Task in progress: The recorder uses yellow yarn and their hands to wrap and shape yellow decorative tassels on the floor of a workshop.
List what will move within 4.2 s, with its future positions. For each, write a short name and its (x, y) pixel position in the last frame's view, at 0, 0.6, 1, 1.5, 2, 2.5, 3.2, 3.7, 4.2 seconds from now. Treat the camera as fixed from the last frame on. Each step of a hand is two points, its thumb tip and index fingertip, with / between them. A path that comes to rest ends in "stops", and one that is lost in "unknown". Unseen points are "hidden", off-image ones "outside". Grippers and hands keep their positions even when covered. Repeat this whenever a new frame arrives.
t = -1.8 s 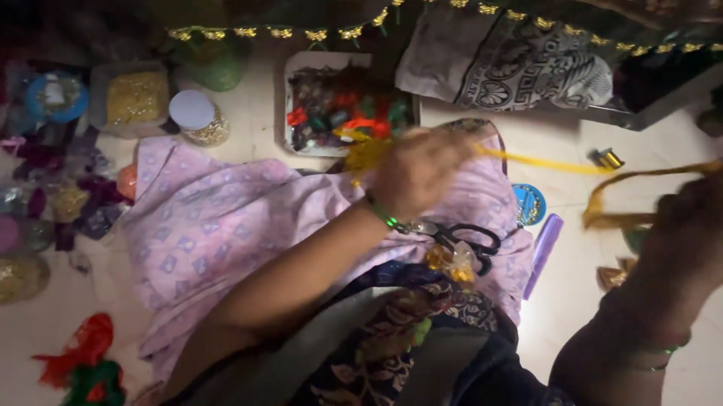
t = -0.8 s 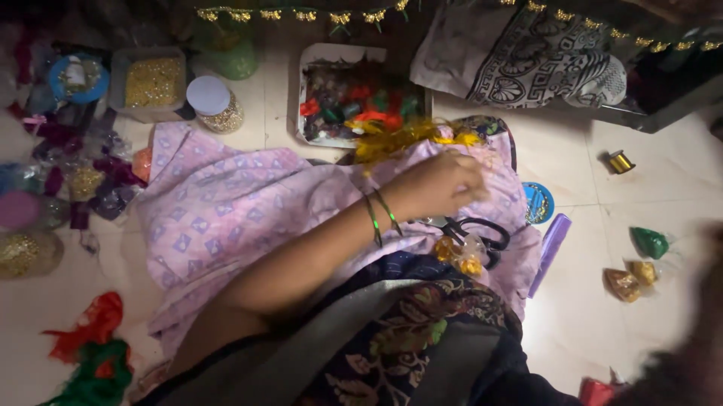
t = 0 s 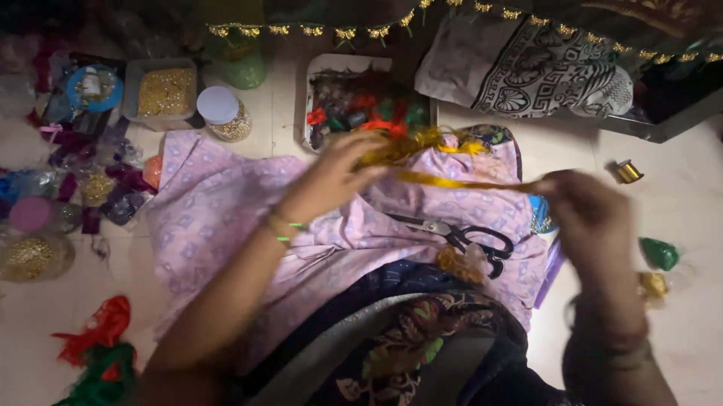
yellow yarn strand bundle: (458, 184) (490, 192) (488, 203) (488, 203) (477, 207) (478, 204) (463, 206) stops
purple comb: (550, 271) (550, 271) (550, 271) (612, 253) (597, 217) (580, 193) (609, 199) (583, 200) (608, 206)
left hand: (379, 176)/(384, 155) (458, 191)/(455, 196) (454, 205)/(450, 204) (453, 205)/(450, 209) (440, 215)/(436, 216) (443, 225)/(439, 224) (413, 228)/(412, 226) stops
right hand: (555, 195)/(549, 185) (570, 202)/(563, 206) (569, 264)/(584, 274) (584, 264)/(598, 261) (579, 243)/(583, 242) (567, 229)/(568, 227) (574, 228)/(575, 229) (553, 233)/(561, 232) (577, 231)/(578, 234)

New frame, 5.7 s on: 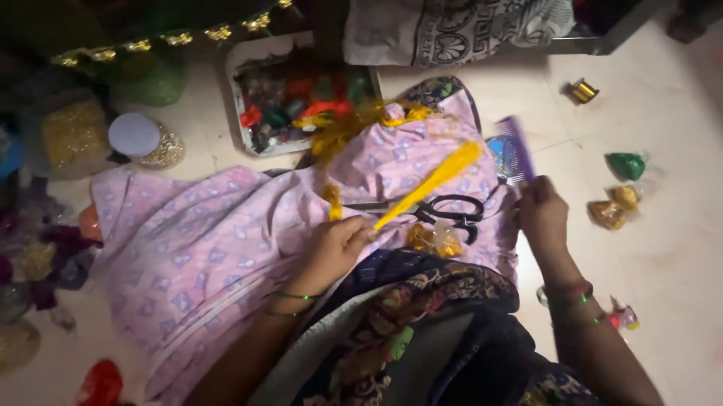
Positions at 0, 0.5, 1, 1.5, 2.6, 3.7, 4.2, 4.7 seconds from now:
yellow yarn strand bundle: (416, 196) (411, 197) (404, 204) (402, 198) (314, 191) (214, 248) (246, 228) (255, 231)
purple comb: (517, 156) (480, 177) (486, 180) (552, 198) (537, 214) stops
left hand: (372, 232)/(368, 233) (363, 233)/(362, 234) (357, 235)/(356, 236) (355, 231)/(354, 228) (232, 220)/(240, 224) (295, 214)/(284, 184) (366, 202)/(372, 192) (360, 184)/(356, 180)
right hand: (522, 184)/(524, 190) (517, 193)/(521, 191) (509, 200)/(517, 195) (550, 206)/(553, 210) (424, 157)/(419, 157) (347, 203)/(347, 203) (386, 190)/(384, 190) (463, 252)/(453, 213)

